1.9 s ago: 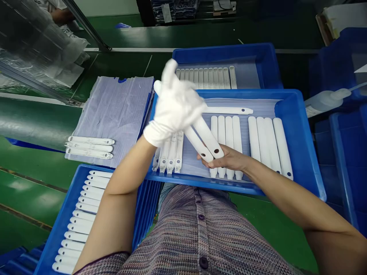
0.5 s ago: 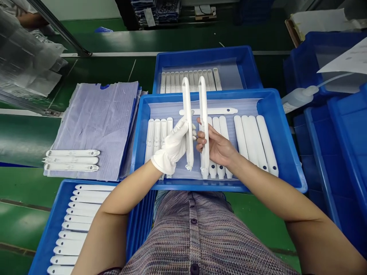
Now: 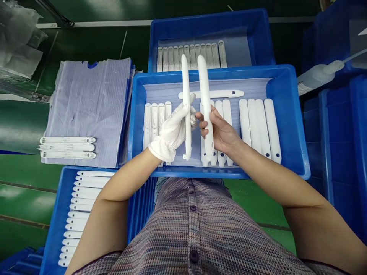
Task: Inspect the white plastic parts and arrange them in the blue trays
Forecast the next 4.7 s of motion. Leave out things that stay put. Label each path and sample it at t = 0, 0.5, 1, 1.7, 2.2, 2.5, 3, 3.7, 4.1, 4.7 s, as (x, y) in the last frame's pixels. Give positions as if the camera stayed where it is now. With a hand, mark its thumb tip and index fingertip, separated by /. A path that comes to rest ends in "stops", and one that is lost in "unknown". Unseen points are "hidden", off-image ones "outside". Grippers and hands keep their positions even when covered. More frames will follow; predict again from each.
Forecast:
long white plastic shell: (186, 107) (185, 104) (181, 101) (177, 136) stops
long white plastic shell: (205, 108) (208, 104) (204, 103) (194, 135) (184, 133) stops
long white plastic shell: (213, 134) (213, 134) (213, 134) (213, 134) (213, 134) (213, 134) (198, 123) (179, 98) (176, 118) (175, 96)
long white plastic shell: (220, 132) (220, 132) (220, 132) (220, 132) (220, 132) (220, 132) (209, 122) (192, 89) (186, 109) (190, 90)
left hand: (189, 104)/(194, 94) (185, 100)/(194, 93) (194, 113)/(199, 109) (187, 129)/(178, 110) (180, 126)/(175, 112) (183, 119)/(182, 111) (212, 112)/(220, 110) (199, 99)/(192, 85) (164, 42)/(170, 61) (206, 108)/(214, 102)
right hand: (204, 112)/(203, 105) (205, 111)/(203, 97) (198, 129)/(196, 107) (190, 138)/(189, 116) (201, 105)/(200, 106) (198, 102)/(202, 102) (208, 79)/(197, 89) (199, 148)/(192, 135) (207, 159)/(192, 146) (197, 143)/(191, 133)

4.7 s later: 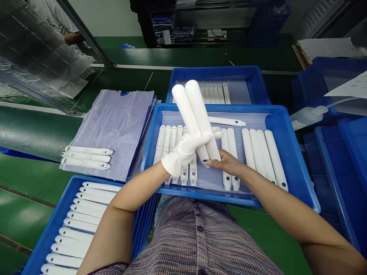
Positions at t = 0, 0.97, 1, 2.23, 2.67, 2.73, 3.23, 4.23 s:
long white plastic shell: (190, 125) (200, 135) (200, 136) (196, 135) (196, 133) (199, 136) (208, 145) (201, 146)
long white plastic shell: (202, 121) (215, 135) (216, 134) (214, 129) (214, 131) (218, 129) (217, 138) (209, 139)
left hand: (215, 136)/(221, 132) (201, 129)/(208, 127) (200, 129)/(208, 127) (203, 140)/(214, 136) (204, 138)/(212, 136) (207, 139)/(213, 139) (215, 145)/(204, 125) (193, 124)/(201, 111)
right hand: (205, 164)/(199, 154) (216, 142)/(214, 135) (216, 142)/(214, 134) (211, 153)/(215, 134) (212, 151)/(214, 132) (214, 149)/(217, 129) (209, 151)/(222, 127) (204, 162)/(209, 149)

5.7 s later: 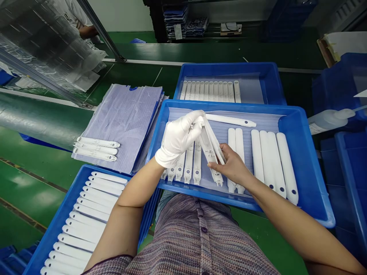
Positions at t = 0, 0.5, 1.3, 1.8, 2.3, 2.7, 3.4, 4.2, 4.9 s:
long white plastic shell: (209, 151) (204, 152) (205, 158) stops
long white plastic shell: (214, 142) (231, 144) (227, 144) (226, 144) (224, 146) (215, 154) (216, 163) stops
left hand: (201, 121)/(205, 113) (206, 126)/(201, 114) (218, 110)/(223, 101) (216, 112)/(223, 102) (210, 114)/(220, 101) (195, 103)/(215, 120) (217, 145)/(220, 134) (215, 155)/(220, 140) (216, 154)/(219, 138)
right hand: (207, 163)/(213, 152) (227, 140)/(224, 140) (220, 151)/(215, 142) (219, 152)/(214, 143) (219, 153)/(212, 148) (214, 160)/(207, 157) (216, 154)/(212, 142) (227, 130)/(229, 129) (227, 127)/(230, 127)

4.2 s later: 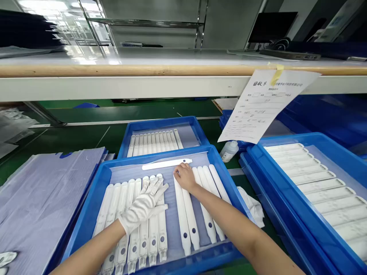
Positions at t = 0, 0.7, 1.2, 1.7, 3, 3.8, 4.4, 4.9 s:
long white plastic shell: (182, 215) (182, 215) (182, 215) (182, 215) (156, 198) (151, 175) (157, 184) (154, 185)
long white plastic shell: (190, 212) (190, 212) (190, 212) (190, 212) (164, 195) (156, 179) (167, 187) (170, 186)
right hand: (173, 173)/(176, 171) (174, 170)/(176, 169) (174, 170)/(176, 166) (171, 167)/(174, 164) (174, 263)/(161, 242) (159, 208)/(164, 183) (168, 190)/(162, 183) (168, 193)/(169, 178)

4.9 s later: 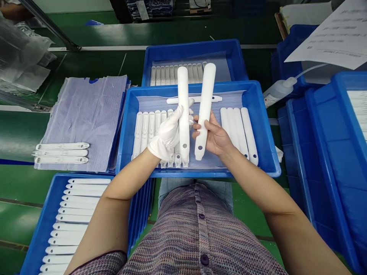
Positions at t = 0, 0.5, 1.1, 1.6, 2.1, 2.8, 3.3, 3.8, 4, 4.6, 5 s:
long white plastic shell: (183, 115) (186, 113) (184, 119) (148, 92) (157, 98) (193, 139) stops
long white plastic shell: (205, 112) (202, 110) (206, 102) (178, 116) (163, 116) (204, 141) (199, 154) stops
long white plastic shell: (194, 100) (194, 100) (194, 100) (194, 100) (194, 100) (194, 100) (193, 100) (189, 123) (198, 135) (202, 119) (171, 103)
long white plastic shell: (227, 132) (227, 132) (227, 132) (227, 132) (227, 132) (227, 132) (227, 132) (227, 132) (228, 139) (217, 118) (188, 97)
left hand: (184, 104)/(194, 101) (186, 106)/(192, 112) (191, 118)/(206, 109) (177, 94)/(175, 91) (171, 97)/(175, 93) (198, 125)/(193, 111) (201, 140)/(202, 127) (193, 110)/(196, 110) (200, 118)/(204, 115) (210, 109)/(214, 104) (173, 82)/(176, 73)
right hand: (201, 119)/(202, 107) (199, 127)/(198, 104) (201, 128)/(198, 108) (198, 135)/(186, 123) (195, 136)/(184, 123) (202, 139)/(199, 126) (208, 104)/(207, 98) (202, 120)/(205, 124) (220, 104)/(219, 108) (212, 112)/(205, 112) (192, 149)/(181, 139)

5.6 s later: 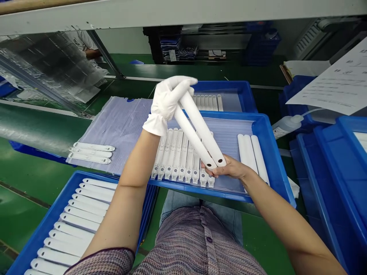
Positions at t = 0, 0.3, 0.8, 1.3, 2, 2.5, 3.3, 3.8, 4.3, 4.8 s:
long white plastic shell: (192, 134) (196, 121) (187, 115) (203, 129) (201, 129) (202, 127) (200, 128) (216, 149) (225, 161) (228, 164)
long white plastic shell: (202, 130) (209, 119) (205, 115) (216, 129) (217, 129) (215, 125) (215, 122) (234, 149) (239, 163) (247, 169)
long white plastic shell: (251, 159) (251, 159) (251, 159) (251, 159) (251, 159) (251, 159) (251, 159) (251, 159) (251, 159) (251, 167)
left hand: (190, 80)/(194, 80) (216, 121)/(218, 110) (207, 124)/(211, 121) (202, 125)/(206, 119) (197, 123)/(204, 120) (202, 126)/(205, 131) (202, 133)/(208, 133) unknown
right hand: (213, 174)/(202, 166) (210, 168)/(202, 163) (208, 141)/(217, 122) (212, 138)/(208, 132) (214, 137)/(214, 129) (206, 149)/(209, 129) (209, 149)/(209, 133) (229, 155)/(227, 140) (230, 158)/(226, 155) (236, 128)/(236, 132)

